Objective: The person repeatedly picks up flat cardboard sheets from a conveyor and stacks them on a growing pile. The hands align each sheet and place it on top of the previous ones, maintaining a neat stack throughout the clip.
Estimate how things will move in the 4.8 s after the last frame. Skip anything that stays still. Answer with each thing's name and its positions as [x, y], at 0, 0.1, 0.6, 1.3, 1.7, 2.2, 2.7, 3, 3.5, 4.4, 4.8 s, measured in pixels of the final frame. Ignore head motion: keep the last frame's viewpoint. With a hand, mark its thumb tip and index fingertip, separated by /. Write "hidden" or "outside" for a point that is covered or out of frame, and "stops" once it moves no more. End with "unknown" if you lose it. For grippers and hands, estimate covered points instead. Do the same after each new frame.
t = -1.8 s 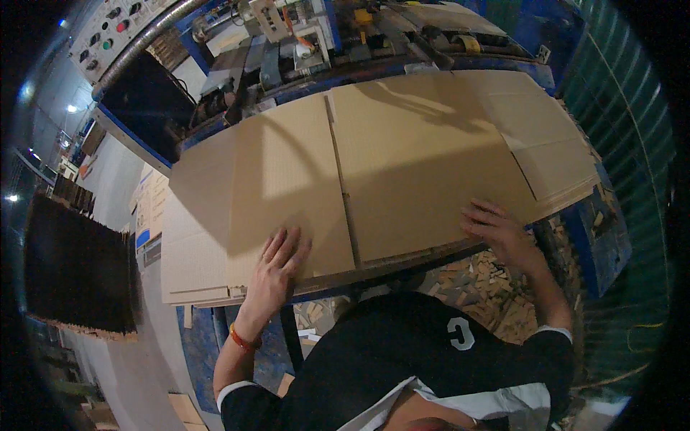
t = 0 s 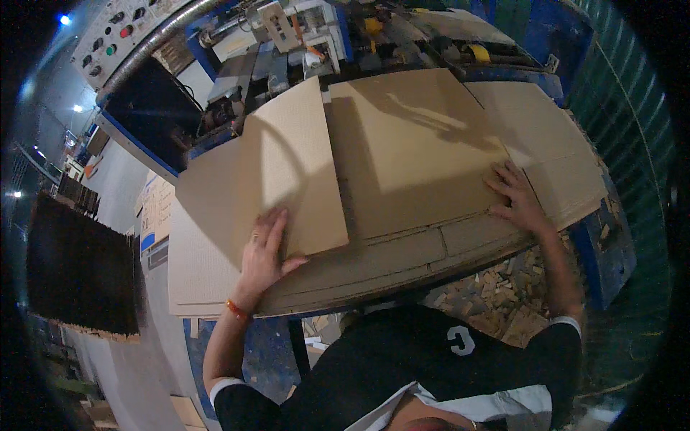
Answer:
brown slotted cardboard sheet: [364, 162] [362, 145] [375, 86] hidden hidden hidden hidden hidden hidden hidden hidden
brown slotted cardboard sheet: [377, 256] [377, 256] [377, 256] [420, 205] [369, 220] [372, 217] [366, 163] [360, 122] [354, 95] hidden hidden
brown slotted cardboard sheet: hidden hidden hidden hidden hidden hidden [387, 187] [387, 187] [387, 187] [425, 169] [399, 187]
left hand: [305, 258]/[285, 210] [303, 234]/[288, 195] [267, 160]/[243, 135] [168, 300]/[161, 296] [176, 262]/[170, 254] [281, 294]/[291, 272] [279, 250]/[294, 227] [279, 211]/[280, 184] [262, 176]/[261, 154] [150, 294]/[146, 280] [191, 294]/[186, 287]
right hand: [493, 218]/[488, 178] [487, 193]/[481, 162] [463, 146]/[466, 124] [566, 190]/[573, 188] [593, 179]/[598, 168] [507, 282]/[495, 269] [493, 212]/[484, 195] [474, 165]/[466, 142] [452, 130]/[448, 111] [584, 185]/[589, 185] [586, 226]/[603, 208]

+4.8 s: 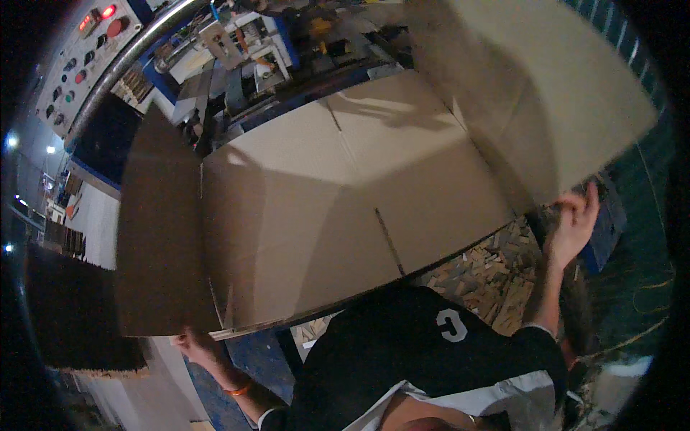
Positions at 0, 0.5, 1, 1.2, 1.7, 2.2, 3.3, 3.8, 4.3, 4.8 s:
brown slotted cardboard sheet: [340, 199] [344, 189] [329, 153] [309, 133] [290, 104] hidden hidden hidden hidden hidden
brown slotted cardboard sheet: hidden hidden [317, 214] [317, 214] [317, 214] [279, 222] [341, 190] [318, 134] [311, 113] [319, 53]
left hand: [183, 320]/[177, 314] [273, 291]/[281, 264] [256, 251]/[250, 215] [254, 217]/[244, 184] [233, 235]/[196, 227] [169, 303]/[149, 315] [279, 294]/[289, 265] [254, 221]/[249, 192] [229, 196]/[229, 172] [194, 261]/[170, 251]
right hand: [562, 197]/[579, 176] [451, 254]/[443, 230] [419, 207]/[402, 163] [401, 170]/[388, 132] [443, 153]/[435, 125] [539, 165]/[547, 159] [475, 243]/[464, 227] [426, 162]/[416, 139] [402, 132]/[398, 116] [485, 142]/[500, 126]

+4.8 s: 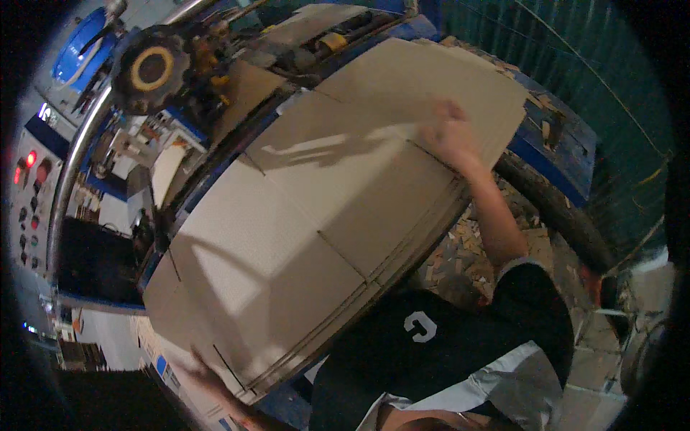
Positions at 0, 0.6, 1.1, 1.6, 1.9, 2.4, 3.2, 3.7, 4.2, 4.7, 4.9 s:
brown slotted cardboard sheet: [302, 221] [299, 224] [288, 246] [289, 227] [270, 209] [227, 161] hidden hidden hidden hidden hidden
brown slotted cardboard sheet: hidden hidden hidden hidden [322, 292] [322, 292] [255, 280] [264, 270] [295, 245] [261, 210] [245, 195]
left hand: [196, 349]/[172, 347] [186, 396]/[181, 406] [233, 382]/[222, 373] [263, 352]/[256, 326] [241, 326]/[224, 300] [204, 258]/[176, 240] [198, 389]/[182, 401] [195, 388]/[189, 384] [277, 354]/[273, 328] [228, 309]/[215, 283] [224, 286]/[205, 262]
right hand: [415, 134]/[426, 109] [484, 99]/[493, 92] [440, 243]/[428, 235] [417, 237]/[395, 227] [383, 213]/[358, 191] [319, 159]/[307, 139] [474, 110]/[483, 98] [515, 96]/[514, 81] [436, 243]/[413, 243] [373, 214]/[348, 192] [350, 193]/[327, 167]

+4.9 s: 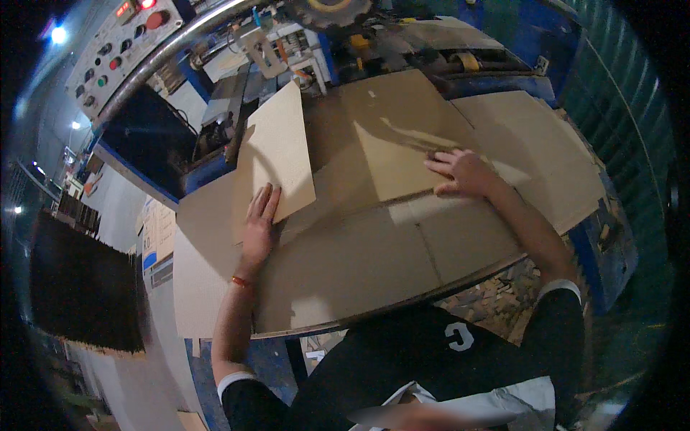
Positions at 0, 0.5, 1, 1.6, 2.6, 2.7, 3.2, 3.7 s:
brown slotted cardboard sheet: [345, 149] [346, 96] hidden hidden hidden hidden hidden hidden
brown slotted cardboard sheet: [364, 232] [364, 232] [364, 232] [364, 208] [373, 212] [369, 202] [348, 147] [334, 95]
left hand: [279, 218]/[276, 187] [253, 210]/[235, 184] [200, 287]/[181, 291] [130, 286]/[108, 279] [297, 309]/[311, 279] [292, 299]/[304, 270] [274, 219]/[282, 192] [243, 225]/[215, 209]
right hand: [437, 196]/[427, 165] [443, 167]/[442, 143] [537, 196]/[556, 184] [574, 183]/[589, 182] [477, 271]/[465, 257] [476, 258]/[463, 241] [454, 171]/[449, 154] [485, 170]/[487, 147]

